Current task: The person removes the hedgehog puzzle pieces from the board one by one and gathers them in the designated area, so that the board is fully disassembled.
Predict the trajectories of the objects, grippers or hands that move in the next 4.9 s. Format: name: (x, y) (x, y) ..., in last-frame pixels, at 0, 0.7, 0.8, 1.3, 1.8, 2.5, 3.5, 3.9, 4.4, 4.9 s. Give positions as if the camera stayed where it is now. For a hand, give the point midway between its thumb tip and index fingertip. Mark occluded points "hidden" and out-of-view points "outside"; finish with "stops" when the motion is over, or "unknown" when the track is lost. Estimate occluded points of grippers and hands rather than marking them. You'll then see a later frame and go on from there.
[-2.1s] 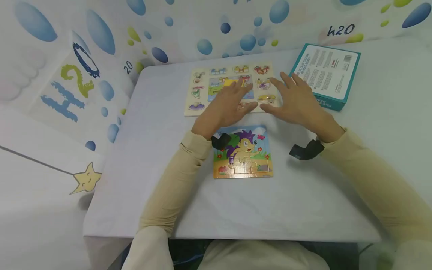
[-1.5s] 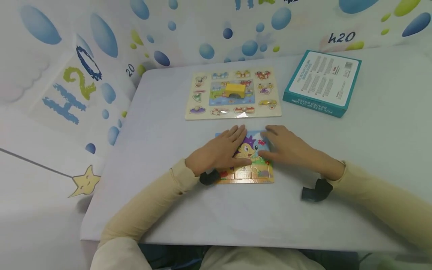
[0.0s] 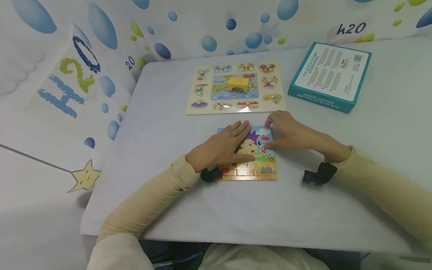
jigsaw piece with pink butterfly and cloud: (262, 138) (262, 138) (262, 138) (262, 138) (261, 137) (262, 135) (318, 126) (331, 129) (329, 128) (328, 127)
right hand: (260, 137) (261, 139) (260, 137) (259, 138) (257, 135) (261, 139) (320, 130) (332, 132) (324, 127) (258, 136)

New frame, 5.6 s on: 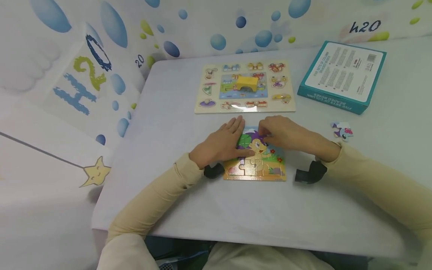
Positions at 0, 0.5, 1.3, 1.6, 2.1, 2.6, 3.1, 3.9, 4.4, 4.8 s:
jigsaw piece with purple hedgehog hair: (253, 137) (253, 137) (254, 135) (254, 134) (267, 130) (308, 133) (312, 130) stops
right hand: (256, 139) (256, 134) (249, 136) (248, 135) (265, 130) (305, 131) (310, 130) (306, 129) (267, 132) (244, 139)

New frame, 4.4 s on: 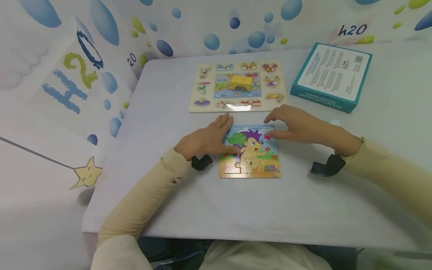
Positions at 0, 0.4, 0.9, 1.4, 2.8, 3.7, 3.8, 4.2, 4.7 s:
jigsaw corner piece with sky and green leaf: (236, 136) (236, 136) (236, 136) (236, 136) (235, 133) (283, 128) stops
right hand: (262, 131) (239, 137) (232, 133) (233, 132) (235, 133) (279, 128) (280, 128) (279, 130) (278, 131)

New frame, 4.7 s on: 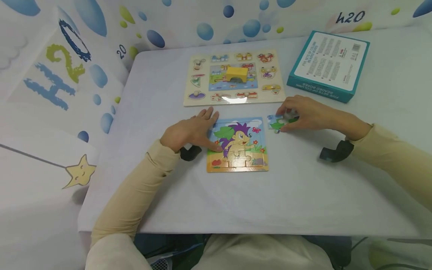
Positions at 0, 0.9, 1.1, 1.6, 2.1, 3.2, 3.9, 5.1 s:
jigsaw piece with hedgehog smile and red flower: (252, 143) (252, 143) (252, 143) (252, 143) (252, 142) (265, 138) (333, 140) (340, 142)
left hand: (215, 131) (240, 135) (239, 135) unknown
right hand: (275, 124) (263, 130) (256, 136) (253, 142) (250, 143) (265, 138) (335, 141) (339, 141)

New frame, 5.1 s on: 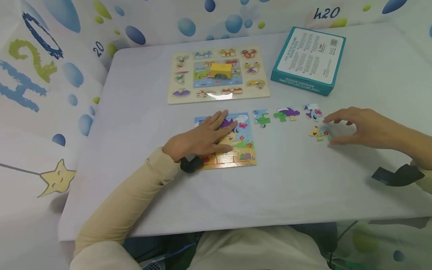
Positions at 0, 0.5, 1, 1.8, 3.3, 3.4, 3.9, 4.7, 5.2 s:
jigsaw piece with yellow hedgehog body: hidden hidden (225, 140) (225, 140) (226, 140) (226, 140) (222, 140) (229, 138) (263, 134)
right hand: (322, 133) (284, 130) (229, 139) (223, 141) (225, 137) (226, 138) (222, 141) (229, 136) (264, 135)

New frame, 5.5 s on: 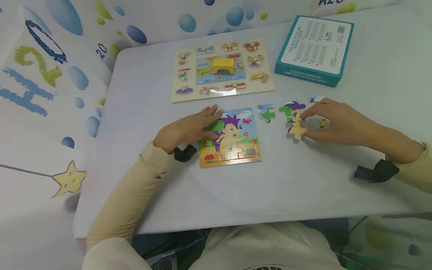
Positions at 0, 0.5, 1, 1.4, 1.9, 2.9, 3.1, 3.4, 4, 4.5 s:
jigsaw piece with purple spines and grass: (213, 140) (213, 140) (213, 140) (213, 140) (213, 140) (213, 139) (213, 138) (215, 137) (246, 132) (273, 134)
right hand: (297, 129) (301, 133) (301, 133) (301, 130) (252, 135) (208, 135) (207, 136) (212, 135) (242, 132) (270, 134)

